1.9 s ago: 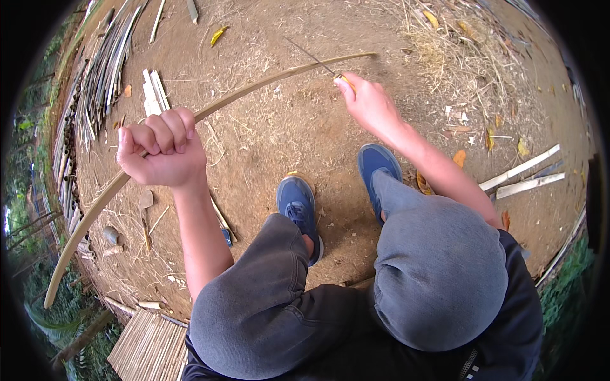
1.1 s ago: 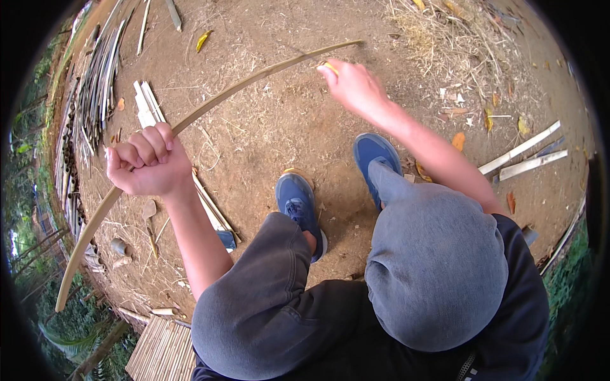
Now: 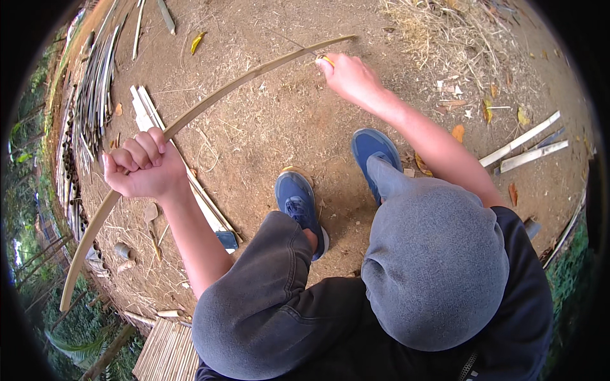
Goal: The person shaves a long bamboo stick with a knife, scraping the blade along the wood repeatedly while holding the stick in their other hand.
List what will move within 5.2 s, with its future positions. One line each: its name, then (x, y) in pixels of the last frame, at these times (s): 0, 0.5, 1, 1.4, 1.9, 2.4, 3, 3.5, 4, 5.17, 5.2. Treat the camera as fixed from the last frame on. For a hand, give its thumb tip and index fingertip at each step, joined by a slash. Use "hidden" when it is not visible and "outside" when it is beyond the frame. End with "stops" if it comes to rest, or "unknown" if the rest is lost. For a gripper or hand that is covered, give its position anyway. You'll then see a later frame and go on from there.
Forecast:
yellow-handled knife: (313, 53) (319, 63) (320, 57) (304, 62) (325, 52) (349, 47) (347, 42) (292, 78) (299, 68) (277, 82) (284, 78)
right hand: (321, 64)/(327, 71) (323, 72)/(331, 86) (326, 64)/(336, 79) (310, 68)/(322, 79) (325, 59)/(335, 68) (343, 54)/(350, 67) (352, 49)/(359, 61) (303, 84)/(310, 86) (310, 66)/(305, 80) (293, 77)/(293, 92) (294, 76)/(295, 90)

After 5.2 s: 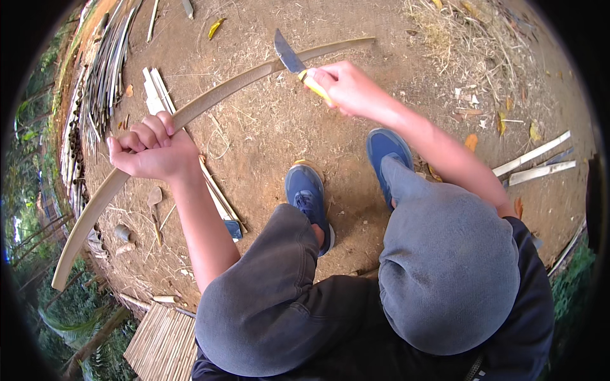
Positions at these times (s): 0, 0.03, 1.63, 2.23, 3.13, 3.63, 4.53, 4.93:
long flat bamboo strip: (225, 90) (224, 89) (82, 214) (127, 208) (116, 221) (145, 194) (170, 156) (178, 149)
yellow-handled knife: (301, 73) (308, 70) (275, 48) (285, 83) (307, 71) (307, 81) (320, 70) (302, 78)
right hand: (319, 70)/(316, 85) (320, 69)/(318, 84) (291, 72)/(298, 55) (335, 101)/(320, 86) (343, 88)/(330, 81) (352, 101)/(340, 91) (343, 83)/(335, 82) (337, 88)/(332, 79)

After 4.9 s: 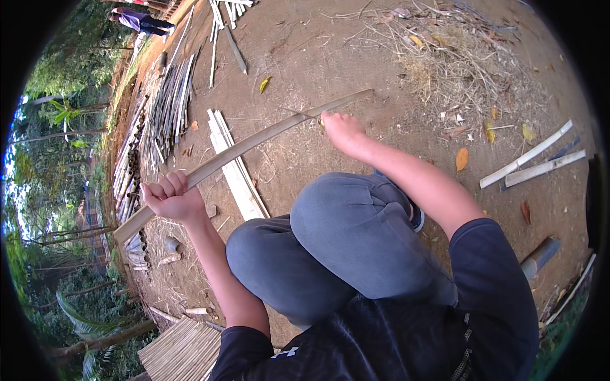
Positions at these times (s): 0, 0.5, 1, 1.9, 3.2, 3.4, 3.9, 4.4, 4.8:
long flat bamboo strip: (248, 144) (247, 144) (253, 140) (254, 140) (232, 139) (194, 151) (166, 135) (159, 154) (177, 109)
yellow-handled knife: (317, 119) (311, 121) (323, 116) (342, 104) (391, 13) (364, 18) (289, 72) (273, 69) (310, 50)
left hand: (143, 186)/(163, 200) (142, 186)/(162, 200) (139, 186)/(159, 201) (142, 184)/(161, 199) (203, 118)/(226, 138) (141, 126)/(170, 139) (70, 173)/(98, 170) (74, 215)/(91, 192) (147, 120)/(158, 103)
right hand: (338, 123)/(336, 119) (335, 123)/(333, 120) (343, 124)/(340, 122) (354, 113)/(353, 108) (387, 23)/(393, 29) (355, 24)/(363, 29) (283, 112)/(291, 86) (283, 113)/(282, 83) (301, 90)/(307, 63)

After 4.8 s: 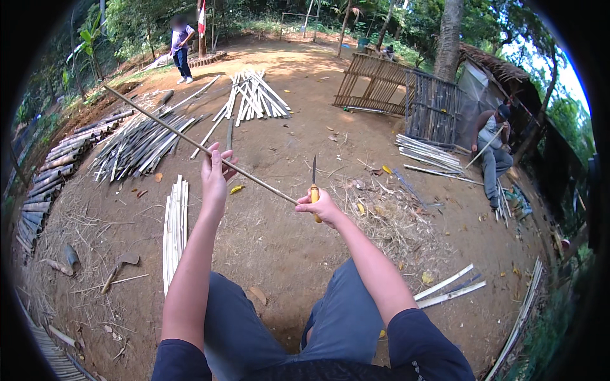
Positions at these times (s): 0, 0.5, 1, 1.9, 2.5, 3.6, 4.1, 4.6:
long flat bamboo strip: (224, 162) (206, 167) (212, 174) (205, 182) (210, 191) (212, 197) stops
yellow-handled knife: (315, 189) (292, 188) (306, 192) (301, 201) (297, 204) (299, 208) stops
left hand: (215, 150)/(220, 146) (206, 163)/(198, 159) (219, 172)/(213, 170) (217, 188)/(212, 182) (216, 188)/(213, 192) (210, 191)/(208, 194) stops
right hand: (297, 209)/(306, 195) (275, 207)/(285, 194) (290, 209)/(300, 198) (291, 211)/(298, 208) (290, 216)/(295, 212) (299, 219)/(298, 215) stops

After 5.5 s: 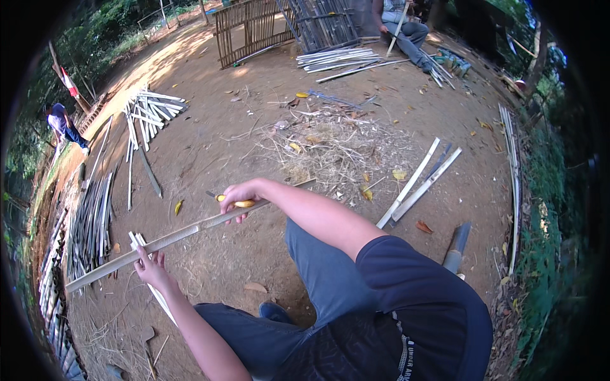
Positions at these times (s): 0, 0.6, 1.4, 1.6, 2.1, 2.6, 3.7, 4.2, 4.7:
long flat bamboo strip: (176, 235) (170, 241) (155, 245) (155, 246) (155, 247) (155, 247) (164, 254) (151, 257) (153, 253)
yellow-handled knife: (227, 199) (224, 199) (230, 194) (230, 195) (228, 194) (229, 195) (349, 201) (316, 172) (273, 137)
left hand: (138, 246)/(142, 248) (137, 250)/(140, 251) (144, 243)/(150, 246) (145, 243)/(149, 246) (138, 250)/(149, 249) (143, 245)/(149, 247) (137, 255)/(138, 256) (139, 254)/(140, 252) (144, 246)/(154, 240)
right hand: (224, 212)/(226, 217) (221, 212)/(224, 217) (227, 208)/(230, 204) (227, 210)/(230, 204) (226, 208)/(229, 205) (227, 210)/(231, 204) (355, 212)/(358, 203) (352, 238)/(357, 238) (274, 148)/(276, 146)

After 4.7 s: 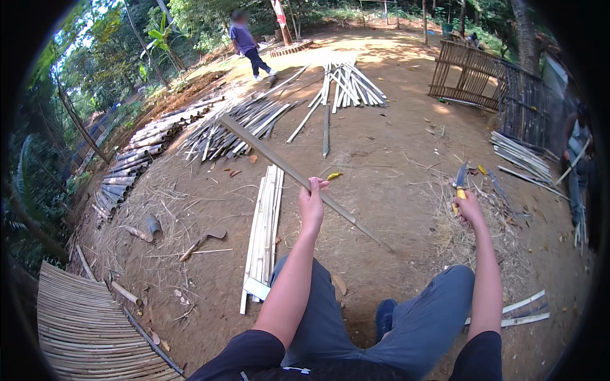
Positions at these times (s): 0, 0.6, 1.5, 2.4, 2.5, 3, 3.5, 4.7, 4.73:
long flat bamboo strip: (313, 189) (321, 191) (338, 179) (325, 191) (324, 190) (337, 187) (323, 189) (315, 193) (313, 195)
yellow-handled knife: (460, 190) (397, 199) (403, 193) (384, 207) (383, 207) (394, 209) (383, 208) (376, 220) (375, 221)
left hand: (312, 177)/(320, 181) (299, 169)/(316, 174) (272, 151)/(300, 149) (247, 156)/(279, 158) (247, 156)/(279, 158) (267, 153)/(287, 155) (259, 155)/(280, 158) (249, 171)/(275, 172) (247, 173)/(273, 173)
right hand: (455, 199)/(457, 198) (390, 207)/(395, 209) (400, 199)/(401, 200) (385, 211)/(387, 214) (385, 211)/(386, 214) (383, 212)/(385, 216) (384, 212)/(386, 214) (375, 225)/(379, 226) (375, 225)/(379, 226)

